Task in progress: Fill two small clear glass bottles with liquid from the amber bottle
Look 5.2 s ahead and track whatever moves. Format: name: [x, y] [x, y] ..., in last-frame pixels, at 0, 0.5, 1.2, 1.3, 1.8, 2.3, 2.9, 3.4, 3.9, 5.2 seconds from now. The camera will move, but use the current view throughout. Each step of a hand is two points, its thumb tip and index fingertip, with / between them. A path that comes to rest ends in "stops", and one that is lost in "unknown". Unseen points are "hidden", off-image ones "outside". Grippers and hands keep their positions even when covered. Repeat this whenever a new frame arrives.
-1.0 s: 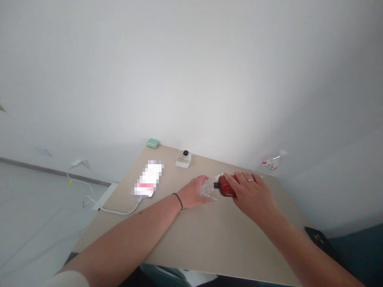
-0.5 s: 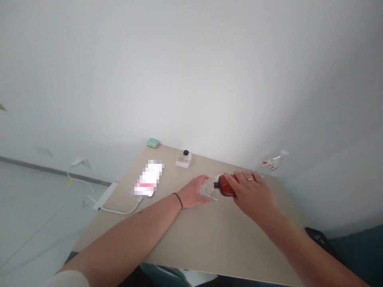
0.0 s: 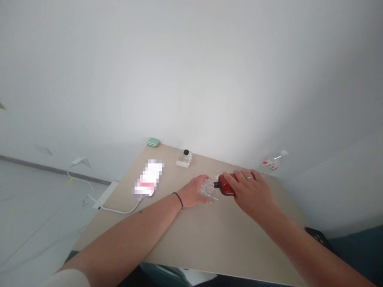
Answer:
amber bottle with white label: [232, 183] [231, 181] [230, 178] [230, 178] [229, 177] [229, 177] [229, 177] [234, 184] hidden [248, 185]
right hand: [235, 185]/[226, 175] [234, 182]/[225, 175] [229, 179]/[223, 175] [227, 178]/[223, 175] [225, 178]/[222, 173] [225, 178]/[221, 174] [225, 178]/[222, 174] [235, 190]/[231, 172] unknown

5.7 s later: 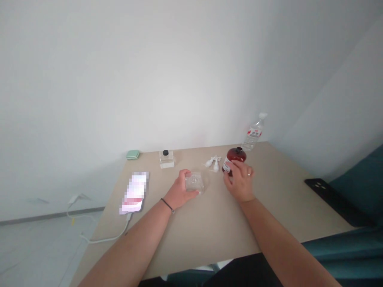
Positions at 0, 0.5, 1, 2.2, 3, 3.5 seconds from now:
small white tissue wad: [216, 167] hidden hidden [203, 168] [195, 171] [194, 173]
right hand: [228, 172]/[227, 162] [218, 172]/[213, 169] [220, 171]/[215, 167] [204, 171]/[205, 165] [197, 173]/[196, 169] [194, 177]/[194, 172]

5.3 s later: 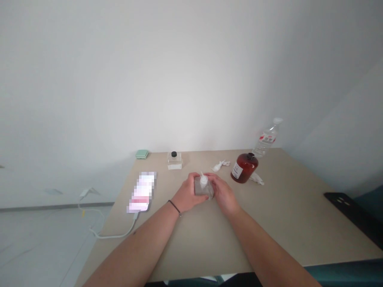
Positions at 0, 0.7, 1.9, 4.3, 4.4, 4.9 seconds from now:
small square clear glass bottle: [203, 187] [203, 189] [197, 176] [195, 161] stops
small white tissue wad: [204, 180] [205, 184] [200, 168] [194, 154] stops
left hand: [207, 197]/[200, 177] [207, 202]/[201, 177] [199, 185]/[190, 167] [177, 165]/[172, 162] stops
right hand: [213, 177]/[208, 181] [206, 188]/[200, 178] [199, 170]/[198, 166] [168, 154]/[170, 149] [168, 154]/[171, 149] [166, 158]/[170, 150]

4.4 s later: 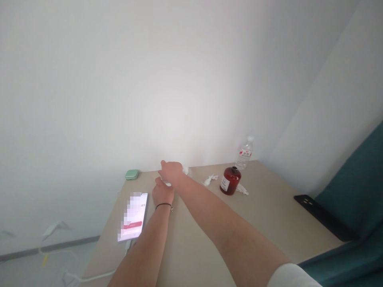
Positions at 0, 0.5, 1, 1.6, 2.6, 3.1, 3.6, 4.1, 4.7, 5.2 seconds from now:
amber bottle with white label: [230, 181] [230, 181] [230, 181] [230, 181] [225, 186] [206, 202] [202, 205] [200, 207] [203, 204] [200, 228]
crumpled white tissue: [242, 190] [242, 190] [242, 190] [242, 190] [242, 190] [242, 190] [242, 190] [236, 184] [215, 198] [212, 204]
right hand: [161, 172]/[163, 168] [158, 177]/[162, 168] [161, 174]/[163, 169] [189, 204]/[193, 201] [221, 190]/[234, 174] [205, 216]/[213, 186] [216, 193]/[209, 189] [234, 187]/[233, 181] [214, 191]/[210, 194] [217, 208]/[211, 208]

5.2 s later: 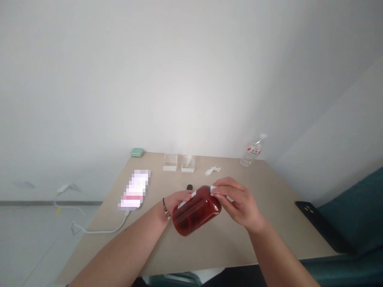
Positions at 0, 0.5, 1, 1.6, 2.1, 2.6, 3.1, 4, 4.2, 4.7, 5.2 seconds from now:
amber bottle with white label: [196, 211] [184, 175] [180, 173] [181, 171] [188, 174] [197, 182] [198, 182] [200, 182] [201, 183] [194, 178] [203, 190]
black screw cap: [190, 187] [190, 187] [190, 187] [190, 187] [211, 170] [211, 178] [212, 178] [212, 179] [213, 179] [201, 163] [215, 176]
crumpled white tissue: [214, 190] [223, 185] [229, 185] [229, 185] [229, 185] hidden hidden hidden hidden [220, 175] hidden
left hand: [193, 198]/[206, 205] [182, 176]/[184, 168] [181, 173]/[177, 165] [182, 172]/[179, 164] [191, 182]/[185, 165] [198, 192]/[196, 172] [199, 192]/[197, 172] [201, 192]/[199, 173] [203, 193]/[200, 173] [195, 180]/[188, 167] [202, 190]/[201, 182]
right hand: [217, 195]/[210, 195] [221, 181]/[219, 181] [203, 179]/[198, 172] [205, 179]/[200, 172] [208, 171]/[207, 169] [212, 175]/[211, 178] [213, 180]/[210, 174] [211, 174]/[214, 182] [214, 171]/[216, 182] [215, 175]/[212, 173] [224, 172]/[202, 170]

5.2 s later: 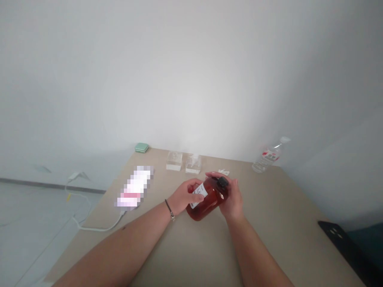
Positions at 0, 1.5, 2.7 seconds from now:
amber bottle with white label: [207, 199] [202, 191] [197, 190]
black screw cap: [222, 183] [207, 168] [198, 166]
left hand: [206, 199]/[206, 188] [210, 193]/[201, 170] [201, 191]/[197, 174]
right hand: [234, 181]/[208, 174] [211, 185]/[218, 166] [211, 178]/[198, 169]

